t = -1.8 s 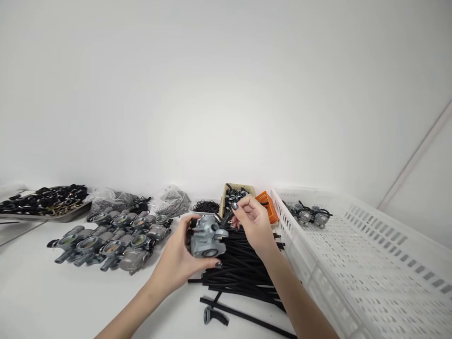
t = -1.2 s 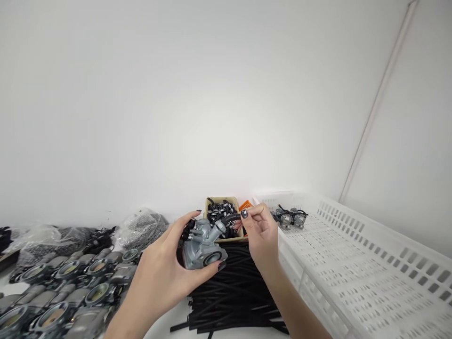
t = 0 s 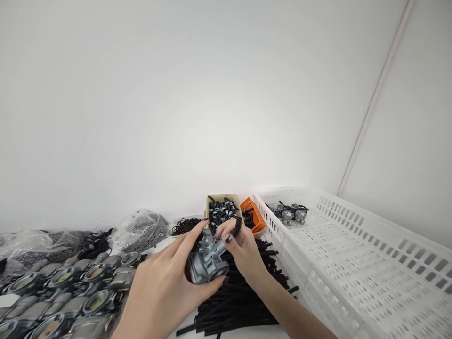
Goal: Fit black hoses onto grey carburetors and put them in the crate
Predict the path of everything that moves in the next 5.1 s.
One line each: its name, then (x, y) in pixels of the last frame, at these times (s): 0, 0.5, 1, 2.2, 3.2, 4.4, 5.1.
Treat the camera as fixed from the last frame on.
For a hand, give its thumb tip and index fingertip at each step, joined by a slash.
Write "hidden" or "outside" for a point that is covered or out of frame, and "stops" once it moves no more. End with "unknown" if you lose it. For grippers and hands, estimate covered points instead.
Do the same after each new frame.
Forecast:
metal cap with short curved black hose: (234, 230) (227, 223) (232, 229) (232, 227) (235, 231) (231, 223) (242, 236)
left hand: (208, 263)/(204, 219) (211, 257)/(200, 216) (211, 260)/(201, 219) (215, 262)/(204, 219) (215, 264)/(206, 220) (219, 265)/(208, 224) (222, 271)/(213, 231)
right hand: (223, 234)/(219, 234) (225, 234)/(213, 222) (223, 244)/(222, 231) (225, 242)/(224, 233) (225, 244)/(220, 235) (225, 239)/(217, 231) (238, 237)/(243, 232)

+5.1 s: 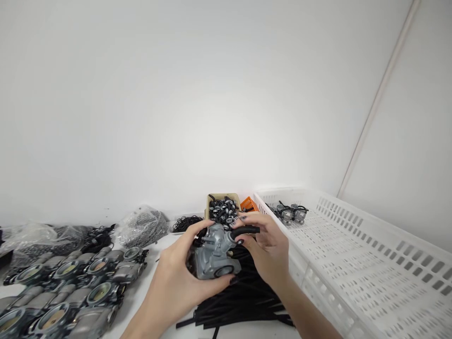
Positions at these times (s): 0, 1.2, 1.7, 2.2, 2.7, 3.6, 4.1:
grey carburetor: (214, 252) (215, 250) (231, 255) (180, 224) (137, 222) (177, 230) (180, 231)
metal cap with short curved black hose: (242, 232) (234, 222) (232, 214) (163, 193) (101, 192) (170, 197) (175, 199)
long black hose: hidden hidden hidden (236, 247) (235, 242) (241, 223) (262, 227)
left hand: (222, 266)/(214, 227) (225, 258)/(214, 222) (209, 251)/(222, 219) (166, 210)/(178, 203) (110, 213)/(134, 206) (179, 216)/(164, 205) (185, 218)/(168, 205)
right hand: (238, 233)/(243, 228) (231, 226)/(223, 221) (231, 228)/(219, 222) (223, 247)/(223, 252) (237, 227)/(236, 213) (225, 222)/(222, 232) (212, 236)/(213, 240)

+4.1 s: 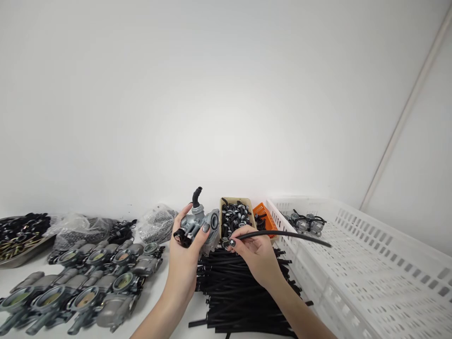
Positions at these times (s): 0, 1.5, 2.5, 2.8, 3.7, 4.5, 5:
grey carburetor: (200, 230) (237, 258) (211, 237) (208, 236) (213, 240) (340, 207) (326, 220)
metal cap with short curved black hose: (196, 200) hidden (214, 209) (212, 209) (218, 210) (330, 196) (326, 206)
long black hose: (280, 234) (255, 221) (210, 237) (210, 237) (229, 241) (303, 219) (325, 213)
left hand: (206, 218)/(188, 204) (236, 247)/(238, 234) (189, 220)/(202, 218) (187, 221)/(201, 217) (192, 218)/(208, 217) (179, 203)/(191, 206) (178, 205)/(187, 209)
right hand: (230, 237)/(230, 241) (240, 237)/(241, 240) (230, 250)/(221, 256) (230, 249)/(226, 253) (212, 259)/(223, 218) (330, 196)/(334, 197) (324, 211)/(326, 211)

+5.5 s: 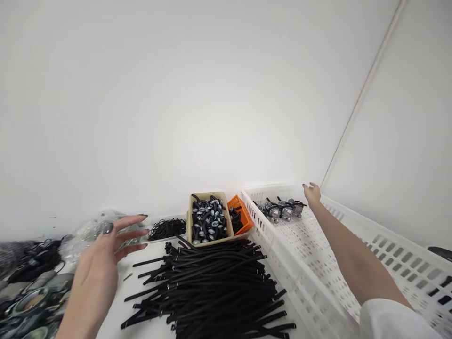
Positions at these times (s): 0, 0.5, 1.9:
metal cap with short curved black hose: hidden outside (212, 229)
left hand: (117, 225)/(140, 226) (77, 248)/(124, 245) outside
right hand: (297, 183)/(300, 181) (186, 327)/(187, 322) (211, 228)/(209, 218)

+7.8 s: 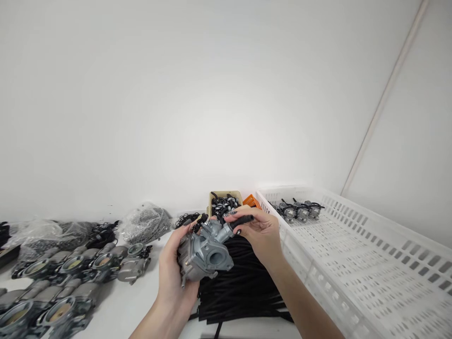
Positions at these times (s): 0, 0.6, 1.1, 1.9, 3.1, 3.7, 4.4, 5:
grey carburetor: (204, 253) (139, 217) (152, 222) (173, 223) (175, 226) (179, 226) (182, 226) (187, 232)
metal cap with short curved black hose: (236, 223) (159, 178) (177, 183) (190, 193) (194, 195) (194, 198) (197, 198) (202, 202)
long black hose: hidden (202, 338) (220, 249) (266, 214) (257, 217) (274, 213) (246, 254) (261, 251)
left hand: (191, 222)/(196, 221) (109, 204)/(116, 213) (127, 207)/(134, 206) (154, 210)/(152, 200) (161, 208)/(159, 201) (163, 211)/(161, 202) (167, 211)/(164, 202) (174, 211)/(170, 203)
right hand: (230, 226)/(232, 216) outside (235, 228)/(233, 226) (304, 208)/(308, 210) (305, 214)/(305, 214) (317, 212)/(323, 216) (239, 214)/(240, 200) (212, 244)/(207, 246)

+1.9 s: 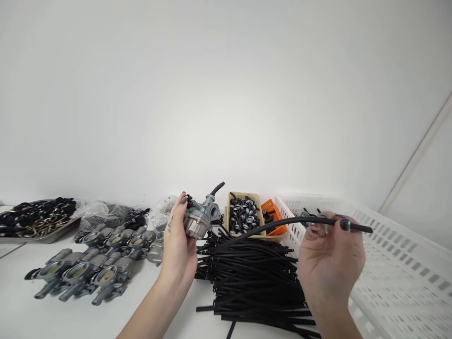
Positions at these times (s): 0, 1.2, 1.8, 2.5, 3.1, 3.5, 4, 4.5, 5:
grey carburetor: (199, 217) (201, 220) (204, 220) (207, 221) (212, 227) (212, 227) (212, 227) (211, 229) (220, 238)
metal cap with short curved black hose: (215, 191) (218, 194) (219, 196) (221, 197) (226, 201) (226, 200) (226, 200) (225, 200) (250, 219)
long black hose: (293, 220) (283, 222) (302, 221) (268, 258) (286, 257) (279, 259) (286, 262) (258, 289) (217, 271)
left hand: (185, 203)/(182, 194) (190, 202)/(188, 195) (191, 204)/(189, 196) (195, 206)/(192, 196) (202, 206)/(198, 198) (201, 207)/(197, 199) (199, 208)/(196, 199) (196, 213)/(191, 204) (203, 209)/(214, 206)
right hand: (339, 219)/(342, 222) (340, 226)/(339, 226) (355, 226)/(361, 231) (262, 217)/(264, 204) (235, 242)/(231, 243) (233, 247)/(231, 249) (232, 248)/(229, 250) (223, 258)/(219, 256) (239, 224)/(240, 230)

